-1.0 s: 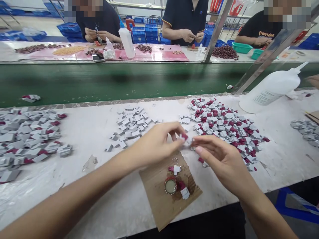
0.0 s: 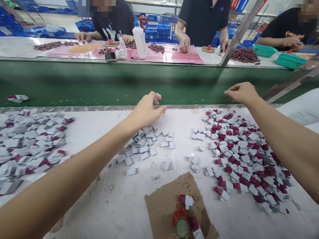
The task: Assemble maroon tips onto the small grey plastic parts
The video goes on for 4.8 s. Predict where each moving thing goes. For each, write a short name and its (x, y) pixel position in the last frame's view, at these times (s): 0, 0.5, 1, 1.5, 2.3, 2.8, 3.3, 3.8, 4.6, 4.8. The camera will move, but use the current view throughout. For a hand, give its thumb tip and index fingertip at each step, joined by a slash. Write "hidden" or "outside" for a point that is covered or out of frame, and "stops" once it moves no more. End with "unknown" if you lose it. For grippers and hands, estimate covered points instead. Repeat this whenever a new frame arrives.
grey and maroon plastic part: (241, 114) (221, 172) outside outside hidden outside outside (181, 118) (159, 108) (159, 108)
grey and maroon plastic part: hidden hidden hidden hidden hidden hidden hidden hidden (230, 169) (224, 179)
small grey plastic cap: hidden hidden hidden hidden (194, 172) (213, 192) (211, 200) hidden hidden hidden
left hand: (166, 109)/(162, 101) (209, 152)/(214, 145) (210, 216)/(218, 215) (167, 146)/(173, 147) (195, 180)/(195, 171) (222, 204)/(217, 189) (211, 204)/(220, 205) (181, 118)/(179, 117) (166, 139)/(172, 133) (166, 137)/(169, 135)

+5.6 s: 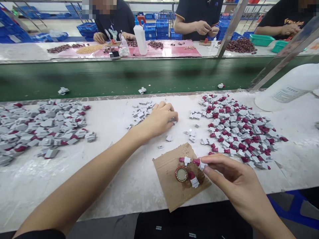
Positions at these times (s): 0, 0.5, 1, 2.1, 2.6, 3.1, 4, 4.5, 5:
grey and maroon plastic part: (200, 164) (193, 172) (188, 173) (205, 143) (197, 145) (161, 89) (86, 79) stops
grey and maroon plastic part: (221, 86) (221, 86) (221, 86) (221, 86) (221, 86) (173, 88) (196, 125) (199, 165) (186, 177)
small grey plastic cap: hidden (175, 132) (168, 145) (193, 141) (191, 143) hidden hidden hidden hidden
left hand: (172, 123)/(176, 123) (177, 129)/(179, 127) (176, 150)/(171, 147) (199, 146)/(198, 140) (196, 147)/(197, 145) (162, 94)/(158, 90) (196, 127)/(199, 126) (162, 132)/(167, 127) (168, 127)/(170, 127)
right hand: (203, 165)/(200, 161) (199, 176)/(195, 173) (196, 179)/(188, 177) (209, 144)/(208, 140) (200, 148)/(197, 142) (173, 88)/(171, 83) (199, 130)/(199, 124) (204, 168)/(201, 165) (195, 180)/(187, 180)

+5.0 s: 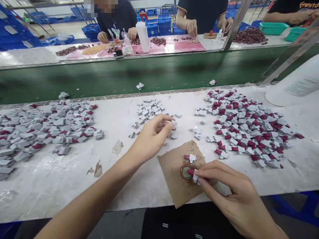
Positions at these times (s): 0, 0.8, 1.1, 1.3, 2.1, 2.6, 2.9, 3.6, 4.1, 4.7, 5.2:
grey and maroon plastic part: (193, 174) (211, 150) (214, 145) (210, 144) (180, 113) (167, 81) (161, 83) (130, 94) stops
grey and maroon plastic part: (213, 82) (213, 82) (213, 82) (213, 82) (213, 82) (179, 78) (204, 107) (215, 161) (201, 170) (193, 172) (191, 173)
small grey plastic cap: (173, 124) (190, 136) (197, 141) (197, 143) hidden hidden hidden hidden hidden hidden hidden
small grey plastic cap: hidden hidden hidden hidden hidden hidden hidden (180, 130) (174, 154) (179, 154) (180, 152)
left hand: (173, 124)/(176, 124) (197, 141)/(193, 136) (206, 147)/(202, 142) (206, 148)/(203, 144) (182, 116)/(181, 115) (167, 86)/(165, 83) (169, 100)/(172, 91) (183, 122)/(186, 126) (179, 156)/(178, 161) (182, 158)/(182, 156) (184, 155)/(182, 152)
right hand: (202, 177)/(194, 177) (216, 153)/(214, 149) (217, 145)/(217, 142) (215, 146)/(214, 143) (190, 111)/(185, 107) (173, 79)/(175, 76) (200, 105)/(202, 105) (215, 166)/(215, 159) (202, 174)/(202, 167) (202, 176)/(194, 173) (199, 178)/(191, 176)

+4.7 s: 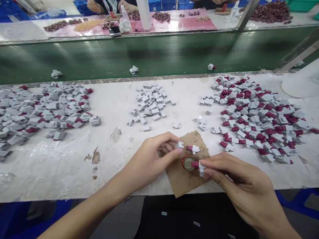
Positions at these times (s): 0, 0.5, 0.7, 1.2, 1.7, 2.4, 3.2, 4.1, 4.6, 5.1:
grey and maroon plastic part: (198, 165) (196, 166) (200, 164) (222, 140) (202, 127) (167, 63) (155, 65) stops
grey and maroon plastic part: (211, 67) (211, 67) (211, 67) (211, 67) (211, 67) (181, 67) (215, 156) (197, 166) (199, 166) (214, 148)
small grey plastic cap: (180, 145) (182, 142) (184, 141) (206, 137) (195, 129) hidden hidden hidden hidden hidden
small grey plastic cap: hidden hidden hidden hidden hidden hidden hidden (171, 142) (173, 145) (192, 138)
left hand: (184, 149)/(184, 147) (186, 146)/(184, 143) (190, 144)/(187, 140) (214, 142)/(211, 137) (203, 132)/(201, 129) (168, 71)/(166, 66) (154, 90)/(154, 91) (170, 143)/(175, 141) (174, 146)/(177, 144) (203, 148)/(195, 141)
right hand: (205, 168)/(197, 165) (202, 171)/(193, 169) (207, 167)/(202, 165) (226, 141)/(225, 135) (207, 130)/(203, 126) (177, 63)/(177, 61) (215, 164)/(211, 152) (207, 170)/(201, 173) (207, 170)/(203, 172) (218, 145)/(216, 146)

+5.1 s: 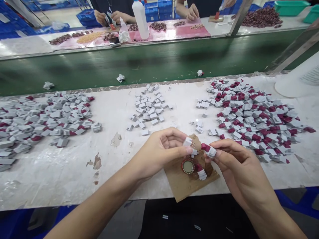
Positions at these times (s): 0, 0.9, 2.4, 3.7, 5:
grey and maroon plastic part: (208, 150) (205, 142) (63, 70) stops
grey and maroon plastic part: (200, 73) (200, 73) (196, 155) (194, 167) (218, 138)
small grey plastic cap: (188, 141) (197, 144) hidden hidden hidden
left hand: (198, 150)/(191, 144) (209, 154)/(203, 146) (155, 94)/(159, 95) (158, 95)/(160, 96) (217, 142)/(212, 145)
right hand: (212, 147)/(212, 148) (208, 145)/(207, 145) (207, 163)/(203, 163) (204, 174)/(199, 175) (220, 141)/(217, 138)

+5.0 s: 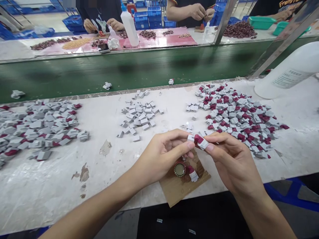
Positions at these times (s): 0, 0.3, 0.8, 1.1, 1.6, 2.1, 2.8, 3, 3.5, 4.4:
grey and maroon plastic part: (201, 141) (196, 143) (170, 124) (90, 61) (127, 59) (135, 71) stops
grey and maroon plastic part: (171, 82) (171, 82) (171, 82) (171, 82) (148, 65) (201, 101) (196, 167) (189, 172) (184, 171) (200, 142)
small grey plastic cap: (191, 138) (188, 141) (167, 124) hidden hidden hidden hidden hidden hidden hidden
small grey plastic cap: hidden hidden hidden hidden hidden hidden hidden (161, 122) (165, 147) (192, 141)
left hand: (203, 145)/(200, 148) (197, 146)/(200, 148) (173, 130)/(175, 125) (142, 93)/(143, 91) (145, 80)/(144, 79) unknown
right hand: (206, 143)/(205, 140) (200, 145)/(199, 142) (172, 128)/(171, 125) (157, 84)/(156, 81) (156, 77)/(156, 73) (198, 110)/(201, 107) (203, 170)/(198, 165) (197, 175)/(189, 173) (192, 174)/(185, 176) (203, 145)/(204, 140)

